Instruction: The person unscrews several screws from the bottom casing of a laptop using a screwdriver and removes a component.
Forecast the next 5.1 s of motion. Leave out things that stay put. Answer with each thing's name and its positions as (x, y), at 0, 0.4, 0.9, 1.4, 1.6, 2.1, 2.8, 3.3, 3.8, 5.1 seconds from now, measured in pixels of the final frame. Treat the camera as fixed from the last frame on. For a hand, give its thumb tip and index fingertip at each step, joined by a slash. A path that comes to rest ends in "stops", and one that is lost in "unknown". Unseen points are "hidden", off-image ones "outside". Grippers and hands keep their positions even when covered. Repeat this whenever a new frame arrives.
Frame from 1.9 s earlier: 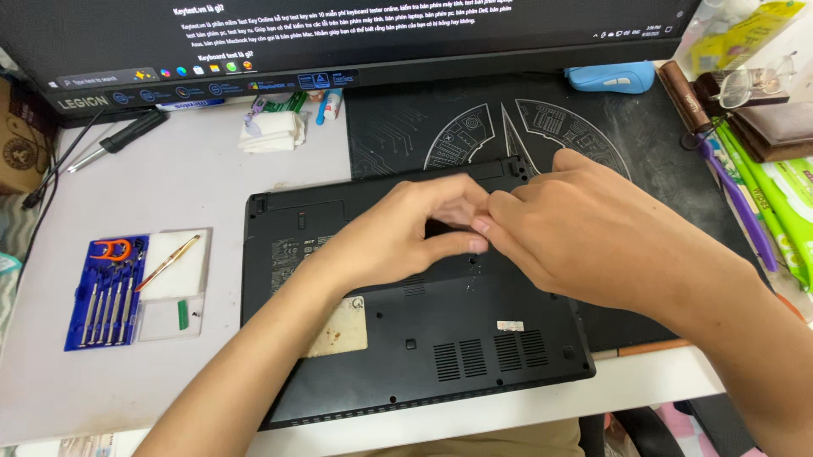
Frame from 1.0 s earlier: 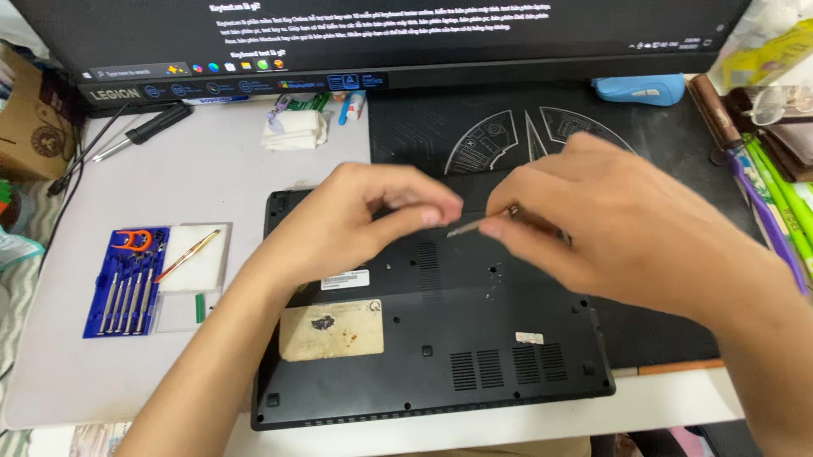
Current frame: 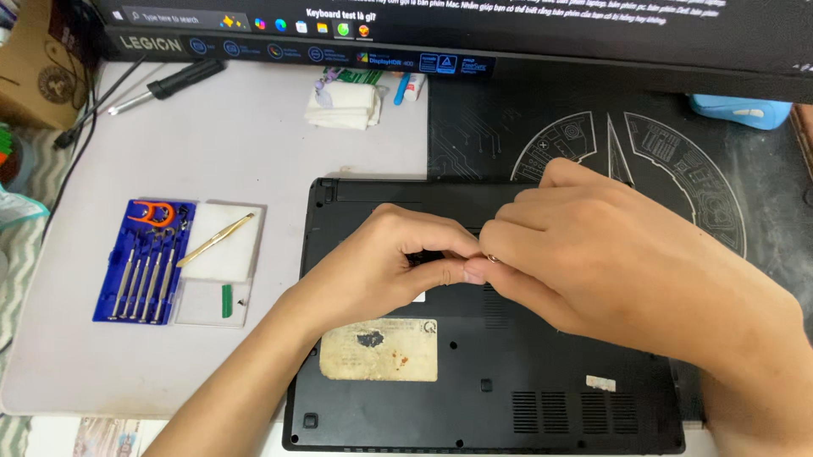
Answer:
small silver precision screwdriver: (486, 259) hidden hidden hidden hidden hidden hidden hidden (523, 253) (407, 209)
left hand: (487, 276)/(484, 282) (481, 273)/(484, 273) (499, 294)/(496, 285) (500, 290)/(492, 283) (495, 289)/(487, 281) (487, 295)/(466, 289) (453, 250)/(470, 250) (453, 246)/(473, 243) (419, 210)/(439, 186) (306, 199)/(310, 184)
right hand: (475, 271)/(537, 275) (480, 264)/(542, 283) (492, 276)/(542, 295) (532, 280)/(538, 303) (470, 287)/(531, 281) (465, 280)/(532, 279) (539, 281)/(497, 293) (532, 274)/(510, 280) (533, 262)/(515, 260) (403, 197)/(392, 203)

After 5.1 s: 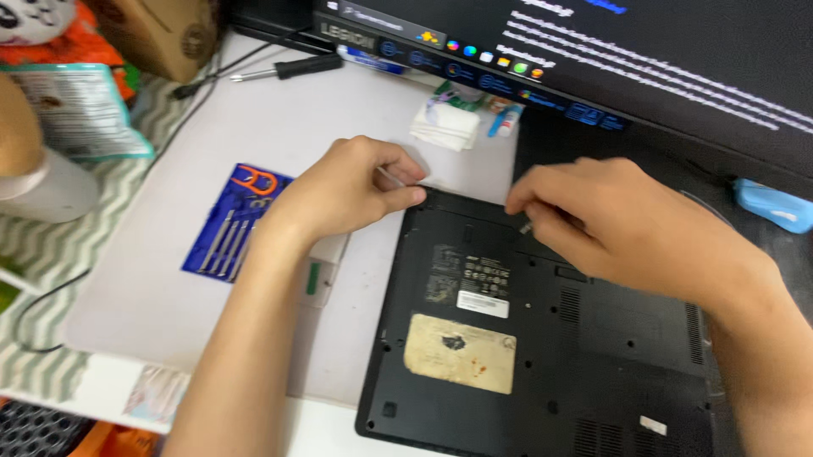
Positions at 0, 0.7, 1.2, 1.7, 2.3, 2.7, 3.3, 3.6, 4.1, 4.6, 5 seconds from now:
small silver precision screwdriver: (530, 226) (553, 259) hidden hidden hidden (545, 265) (546, 262) (547, 261) (610, 257) (679, 252) (711, 252)
left hand: (421, 198)/(421, 185) (456, 192)/(455, 199) (485, 211)/(493, 206) (483, 208)/(490, 205) (484, 211)/(490, 206) (483, 211)/(489, 207) (482, 212)/(490, 206) (481, 212)/(487, 205) (439, 186)/(446, 183) (472, 245)/(486, 216) (468, 226)/(492, 191)
right hand: (534, 214)/(512, 218) (550, 255)/(533, 239) (561, 263)/(528, 251) (537, 276)/(567, 268) (534, 281)/(538, 253) (597, 270)/(524, 254) (529, 296)/(544, 253) (573, 270)/(535, 260) (557, 262)/(575, 269) (642, 275)/(658, 250) (746, 224)/(699, 263)

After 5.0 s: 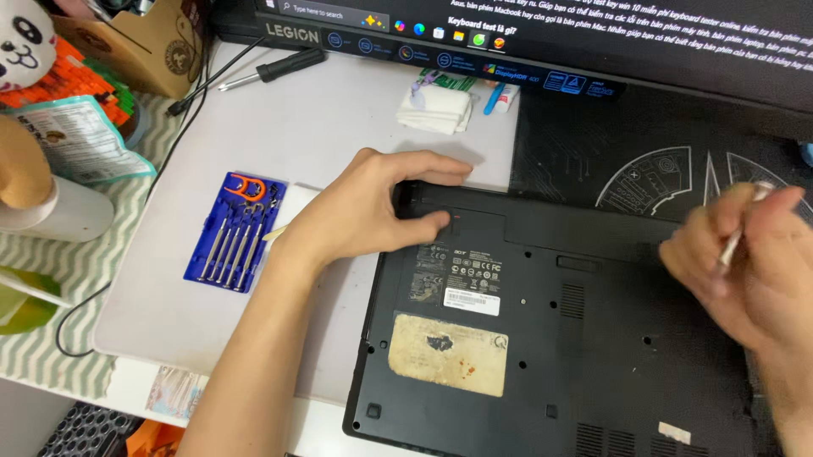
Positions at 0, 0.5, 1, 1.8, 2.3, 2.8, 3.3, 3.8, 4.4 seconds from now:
small silver precision screwdriver: (742, 228) (751, 241) (756, 243) (597, 272) (586, 289) (609, 281) (636, 260) (666, 203) hidden
long black laptop battery: (567, 230) (567, 230) (567, 230) (567, 230) (567, 230) (567, 230) (569, 222) (563, 191) (583, 190)
left hand: (444, 217)/(468, 176) (456, 229)/(487, 172) (455, 224)/(455, 217) (448, 179)/(496, 147) (441, 178)/(492, 160) (433, 175)/(485, 141) (439, 198)/(472, 168) (443, 182)/(463, 165) (456, 189)/(477, 127)
right hand: (785, 192)/(729, 241) (770, 177)/(736, 236) (771, 175)/(741, 234) (565, 277)/(583, 272) (559, 263)/(606, 276) (579, 271)/(578, 253) (614, 260)/(599, 198) (649, 198)/(618, 178) (681, 215)/(681, 180)

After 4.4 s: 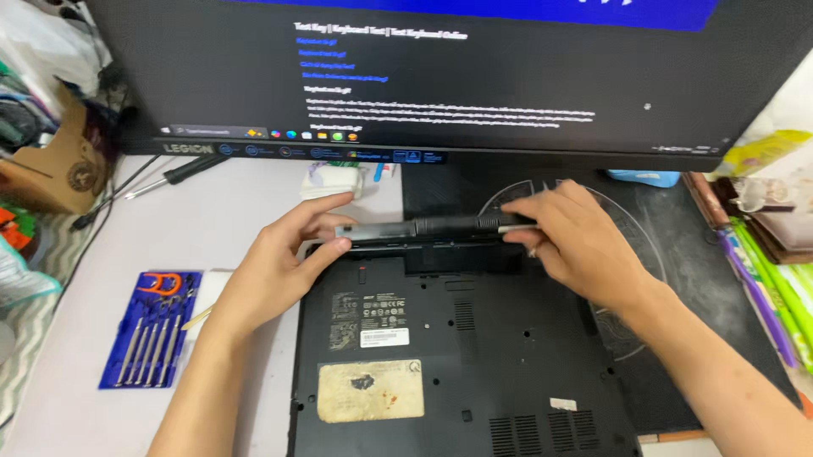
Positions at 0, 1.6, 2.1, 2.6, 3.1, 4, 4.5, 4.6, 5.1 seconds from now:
small silver precision screwdriver: hidden hidden (343, 243) (293, 221) (296, 221) (290, 224) hidden hidden hidden
left hand: (344, 247)/(350, 197) (277, 198)/(308, 175) (274, 237)/(303, 222) (290, 262)/(297, 229) (291, 261)/(298, 235) (292, 245)/(304, 221) (308, 234)/(293, 226) (310, 231)/(286, 228) (308, 243)/(304, 229)

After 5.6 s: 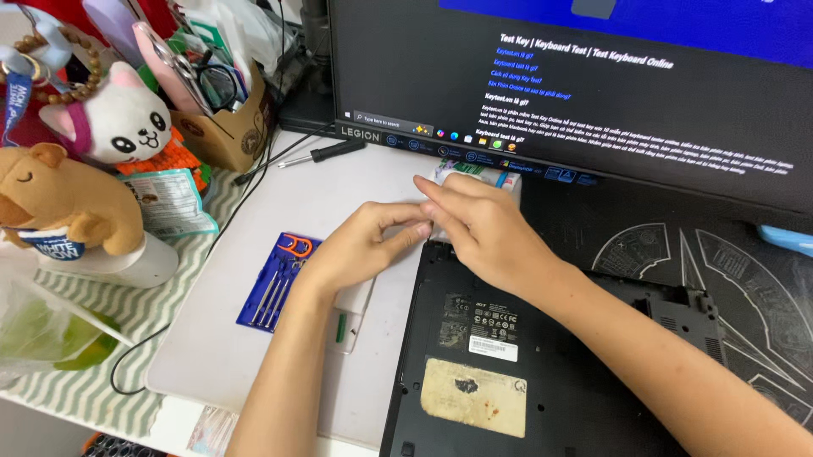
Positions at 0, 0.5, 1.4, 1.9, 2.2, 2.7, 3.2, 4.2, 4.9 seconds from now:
small silver precision screwdriver: hidden hidden hidden (437, 207) (404, 193) (388, 208) (435, 228) (440, 238) (438, 238)
left hand: (437, 228)/(453, 216) (449, 237)/(456, 227) (436, 232)/(454, 220) (448, 230)/(439, 213) (418, 199)/(422, 183) (405, 214)/(398, 213) (456, 249)/(445, 238) (452, 249)/(462, 240) (444, 243)/(455, 242)
right hand: (434, 206)/(414, 180) (434, 205)/(413, 182) (435, 202)/(416, 182) (433, 211)/(417, 175) (483, 228)/(470, 196) (559, 280)/(540, 262) (438, 226)/(431, 212) (443, 227)/(429, 225) (440, 223)/(426, 220)

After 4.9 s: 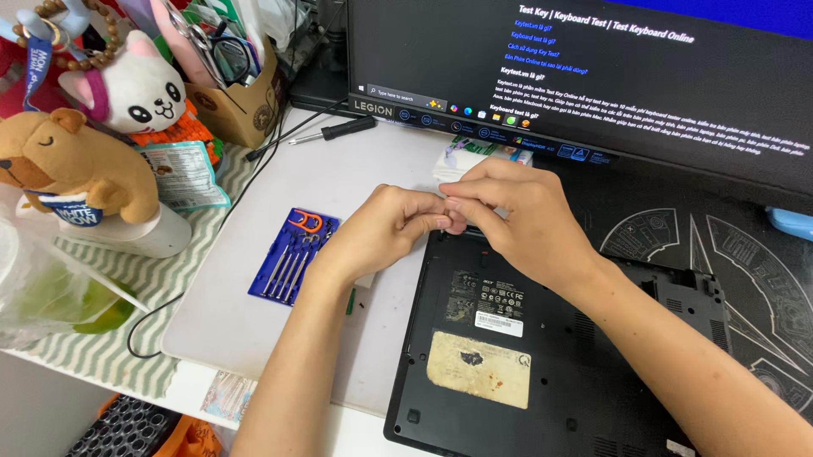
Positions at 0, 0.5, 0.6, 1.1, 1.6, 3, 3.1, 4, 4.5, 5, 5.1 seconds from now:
left hand: (456, 218)/(468, 218) (462, 230)/(448, 220) (463, 231)/(456, 217) (470, 231)/(462, 213) (456, 223)/(470, 194) (461, 223)/(466, 208) (461, 225)/(463, 209) (464, 230)/(444, 223) (445, 221)/(455, 228) (455, 227)/(439, 224) (457, 227)/(439, 224)
right hand: (454, 198)/(440, 195) (459, 199)/(442, 195) (458, 200)/(442, 193) (461, 196)/(444, 189) (452, 198)/(438, 195) (456, 200)/(447, 208) (454, 199)/(445, 205) (444, 205)/(447, 211) (440, 205)/(444, 210) stops

